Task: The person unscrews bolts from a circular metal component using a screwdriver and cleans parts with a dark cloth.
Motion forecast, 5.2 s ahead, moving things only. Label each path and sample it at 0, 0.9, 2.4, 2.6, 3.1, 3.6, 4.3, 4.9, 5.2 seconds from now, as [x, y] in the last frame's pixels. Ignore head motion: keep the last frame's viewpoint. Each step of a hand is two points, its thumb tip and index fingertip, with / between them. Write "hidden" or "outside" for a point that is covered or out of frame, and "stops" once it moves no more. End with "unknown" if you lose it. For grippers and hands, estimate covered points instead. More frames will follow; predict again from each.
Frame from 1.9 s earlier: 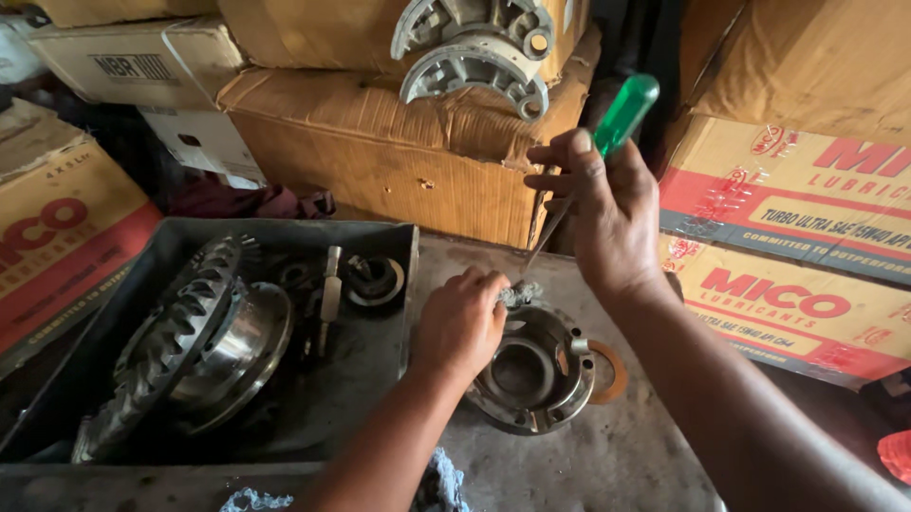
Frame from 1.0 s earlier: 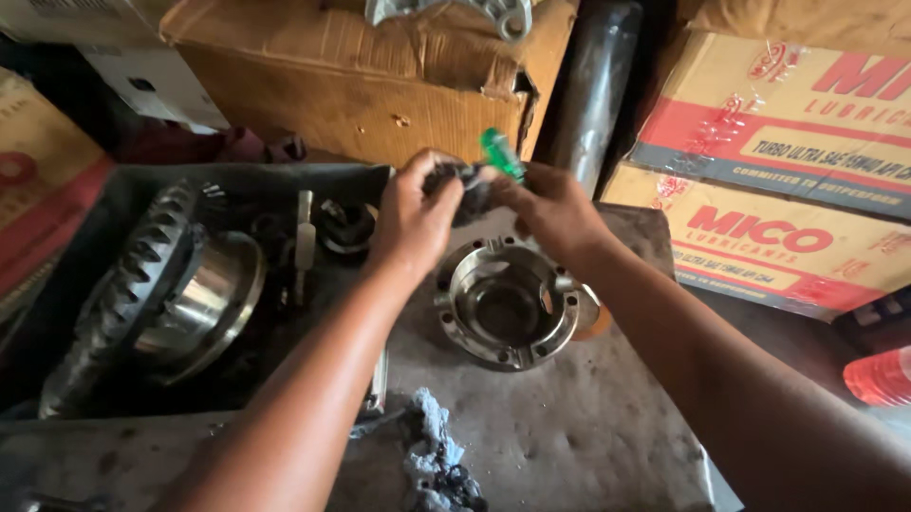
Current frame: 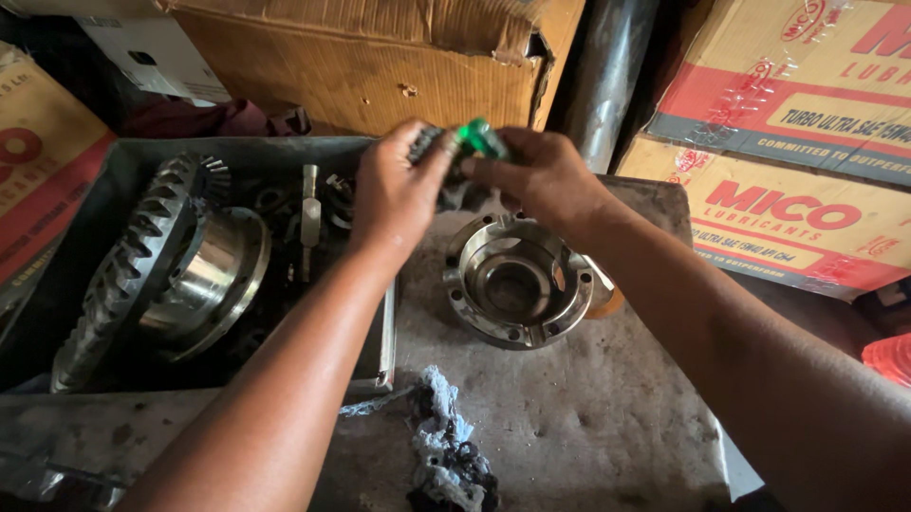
green-handled screwdriver: [501, 156] [515, 170] [551, 158] [617, 38] [611, 72] [599, 91] [570, 108] [550, 124] [563, 99]
small dark cloth: [444, 159] [481, 190] [508, 204] [514, 205] [514, 207] [507, 212] [510, 214] [506, 214] [504, 217]
left hand: [457, 136]/[450, 157] [487, 175]/[489, 160] [508, 222]/[508, 206] [507, 230]/[510, 210] [508, 228]/[509, 210] [512, 227]/[509, 205] stops
right hand: [469, 169]/[470, 154] [496, 187]/[497, 193] [523, 173]/[541, 161] [588, 0]/[587, 18] outside [610, 3]/[598, 34] [557, 38]/[551, 72] [521, 59]/[524, 83] [541, 19]/[542, 50]

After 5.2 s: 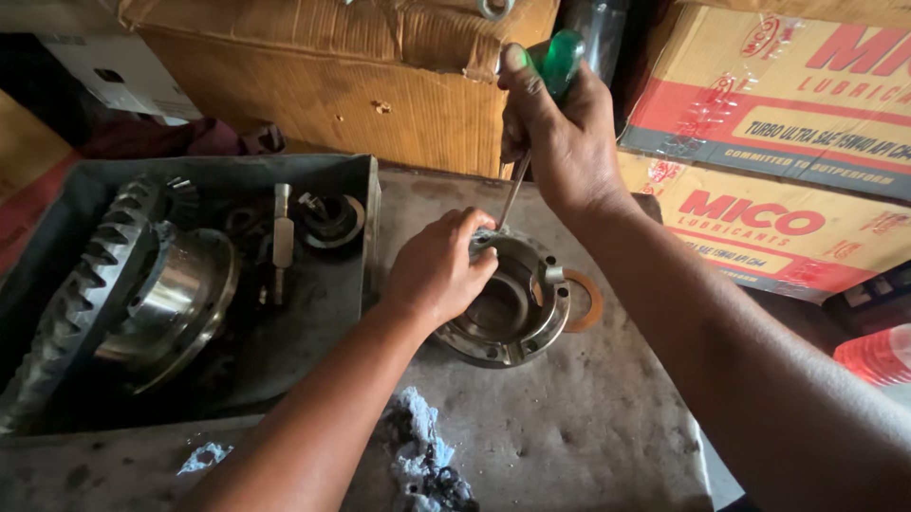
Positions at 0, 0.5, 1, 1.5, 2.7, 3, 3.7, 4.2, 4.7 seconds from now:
green-handled screwdriver: [537, 125] [521, 150] [540, 136] [559, 114] [532, 153] [550, 148] [535, 146] [536, 145] [525, 159]
right hand: [513, 51]/[516, 79] [495, 96]/[497, 116] [522, 62]/[519, 86] [554, 29]/[548, 58] [534, 83]/[530, 117] [562, 67]/[560, 103] [548, 47]/[552, 89] [555, 46]/[551, 88] [525, 65]/[513, 99]

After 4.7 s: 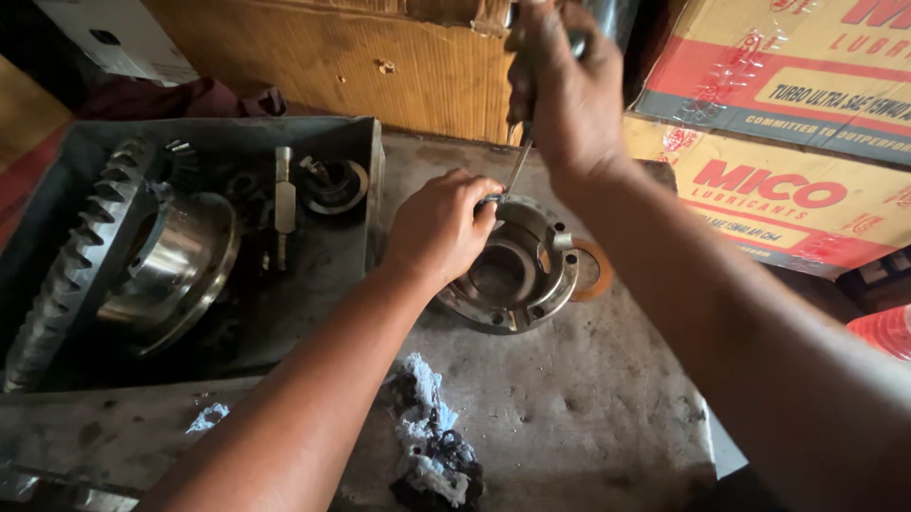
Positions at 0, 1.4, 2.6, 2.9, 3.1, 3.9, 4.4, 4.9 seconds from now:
green-handled screwdriver: [538, 114] [550, 102] [583, 200] [581, 197] [603, 194] [566, 169] [550, 184] [552, 178]
small dark cloth: [494, 199] [492, 188] [453, 190] [457, 185] [477, 189] [464, 139] [446, 174] [495, 188]
left hand: [494, 205]/[495, 192] [491, 176]/[486, 173] [436, 184]/[433, 178] [444, 185]/[439, 174] [452, 180]/[445, 172] [446, 155]/[441, 143] [415, 178]/[407, 158] [496, 207]/[496, 178]
right hand: [542, 6]/[527, 47] outside/[552, 22] [480, 220]/[487, 190] [488, 209]/[507, 192] [509, 212]/[540, 198] [489, 147]/[480, 126] [505, 190]/[506, 186] [503, 196]/[507, 183]

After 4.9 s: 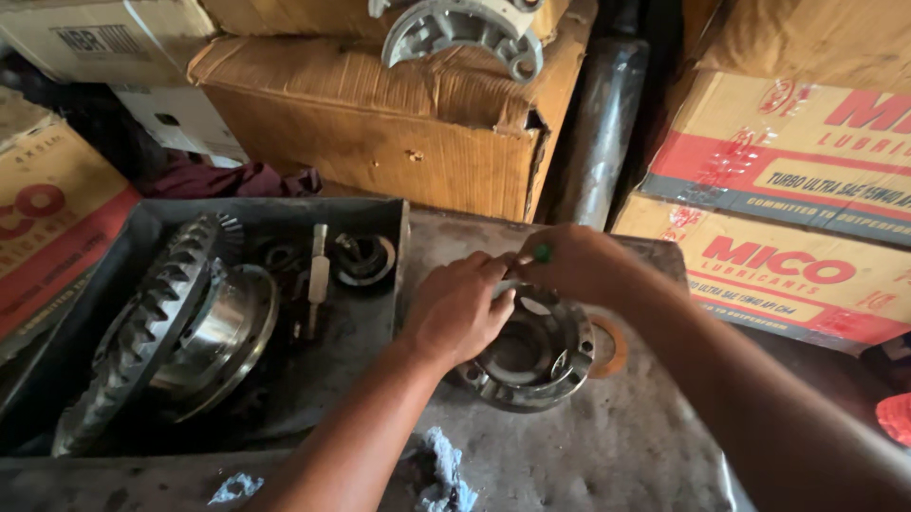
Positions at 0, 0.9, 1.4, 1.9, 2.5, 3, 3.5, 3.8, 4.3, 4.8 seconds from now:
green-handled screwdriver: [564, 262] [574, 258] [565, 221] [589, 199] [593, 195] [608, 185] [607, 182] [591, 193] [561, 215] [585, 190]
small dark cloth: [511, 270] [530, 281] [535, 286] [531, 281] [530, 285] [534, 281] [533, 278] [526, 279] [526, 273] [526, 271]
left hand: [512, 289]/[511, 262] [519, 300]/[520, 274] [539, 328]/[523, 262] [530, 307]/[518, 275] stops
right hand: [518, 277]/[522, 264] [533, 262]/[535, 261] [559, 126]/[548, 161] [607, 91]/[586, 130] [628, 81]/[599, 125] [675, 45]/[632, 99] [676, 45]/[634, 99] [629, 73]/[598, 122] [563, 124]/[545, 164] [612, 59]/[589, 110]

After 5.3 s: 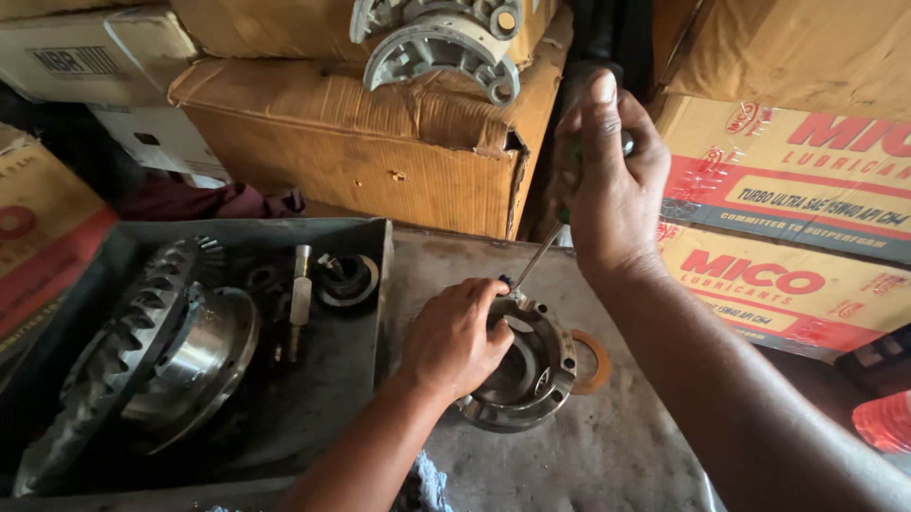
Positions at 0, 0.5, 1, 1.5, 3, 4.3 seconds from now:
green-handled screwdriver: [569, 208] [561, 212] [561, 223] [560, 225] [524, 242] [517, 239]
small dark cloth: [510, 287] [509, 286] [514, 289] [516, 287] [519, 308] hidden
left hand: [507, 322]/[501, 288] [507, 323]/[501, 289] [506, 323]/[501, 284] [504, 322]/[503, 282] [512, 294]/[509, 291] [494, 316]/[501, 281]
right hand: [607, 77]/[577, 130] [582, 95]/[559, 142] [571, 122]/[554, 165] [558, 131]/[556, 173] [470, 146]/[496, 152] [502, 206]/[500, 235]

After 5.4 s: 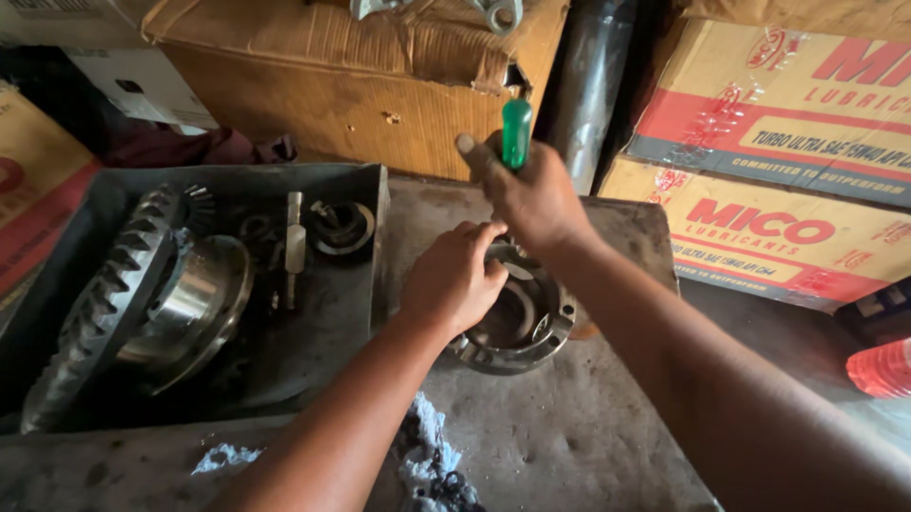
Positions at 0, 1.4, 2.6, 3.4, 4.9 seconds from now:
green-handled screwdriver: [512, 178] [536, 169] [542, 166] [548, 167] [528, 175]
left hand: [498, 264]/[502, 228] [521, 264]/[512, 230] [519, 268]/[509, 231] [517, 269]/[509, 232] [531, 243]/[510, 238]
right hand: [476, 143]/[492, 183] [522, 165]/[539, 139] [518, 176]/[529, 168] [543, 104]/[575, 97] [511, 168]/[549, 140]

